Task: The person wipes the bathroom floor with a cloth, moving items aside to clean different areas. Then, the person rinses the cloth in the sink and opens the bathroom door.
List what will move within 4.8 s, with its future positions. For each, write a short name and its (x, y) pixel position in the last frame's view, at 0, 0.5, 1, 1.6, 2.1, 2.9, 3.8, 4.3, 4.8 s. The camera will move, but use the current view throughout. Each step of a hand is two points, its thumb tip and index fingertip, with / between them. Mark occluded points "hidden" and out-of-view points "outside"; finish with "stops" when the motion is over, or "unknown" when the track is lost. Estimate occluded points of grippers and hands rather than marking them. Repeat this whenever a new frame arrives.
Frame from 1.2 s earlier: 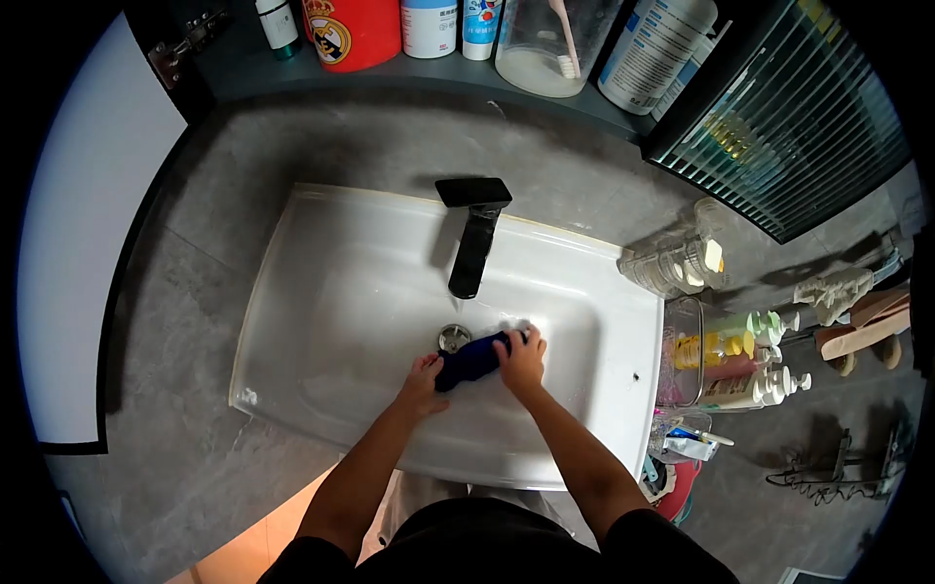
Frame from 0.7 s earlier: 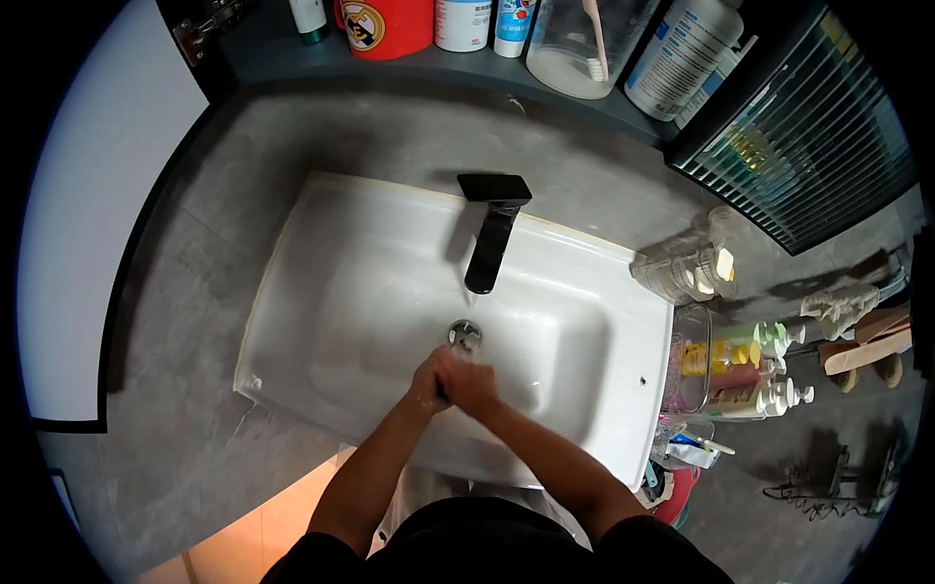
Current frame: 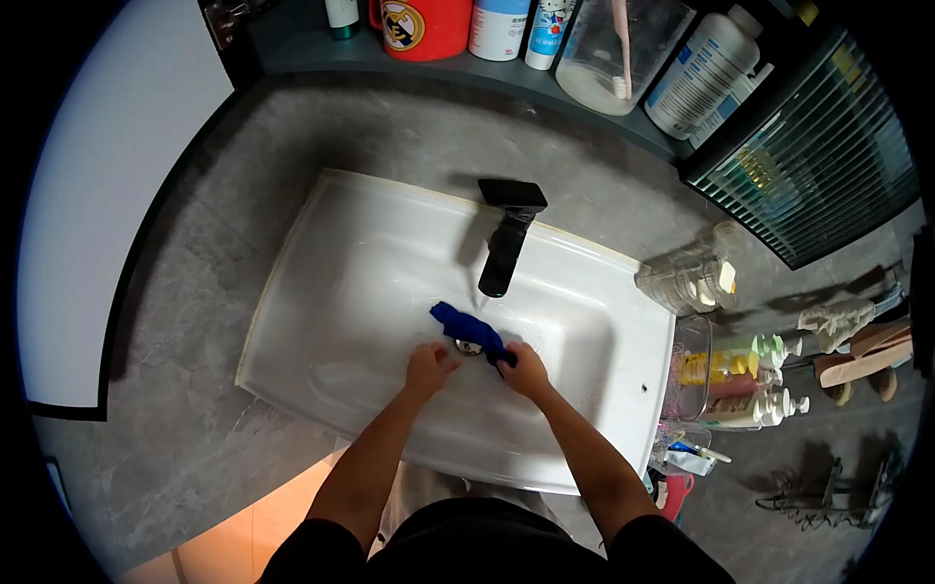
blue cloth: (470, 331) (533, 329) (475, 349) (478, 355) (495, 355) (472, 318) (473, 342) (474, 354) (438, 473)
left hand: (453, 362)/(442, 351) (417, 331)/(413, 333) (467, 382)/(477, 344) (462, 320)/(480, 336) (466, 344)/(463, 347) (468, 285)/(477, 296) (489, 363)/(485, 353) (471, 364)/(462, 344) (397, 485)/(392, 473)
right hand: (501, 362)/(505, 353) (558, 335)/(554, 323) (493, 409)/(477, 386) (449, 387)/(457, 385) (525, 330)/(533, 324) (494, 274)/(492, 214) (490, 359)/(494, 350) (493, 374)/(486, 356) (442, 468)/(421, 460)

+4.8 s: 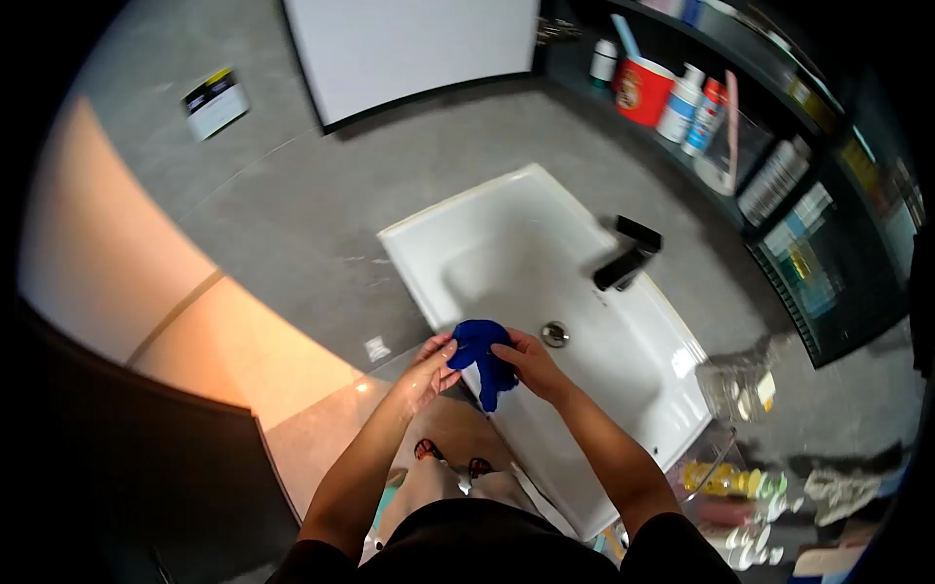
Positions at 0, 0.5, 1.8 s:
blue cloth: (484, 358) (315, 439) outside
left hand: (450, 343)/(451, 337) (296, 446)/(283, 426) outside
right hand: (494, 347)/(482, 339) (313, 427)/(312, 401) outside

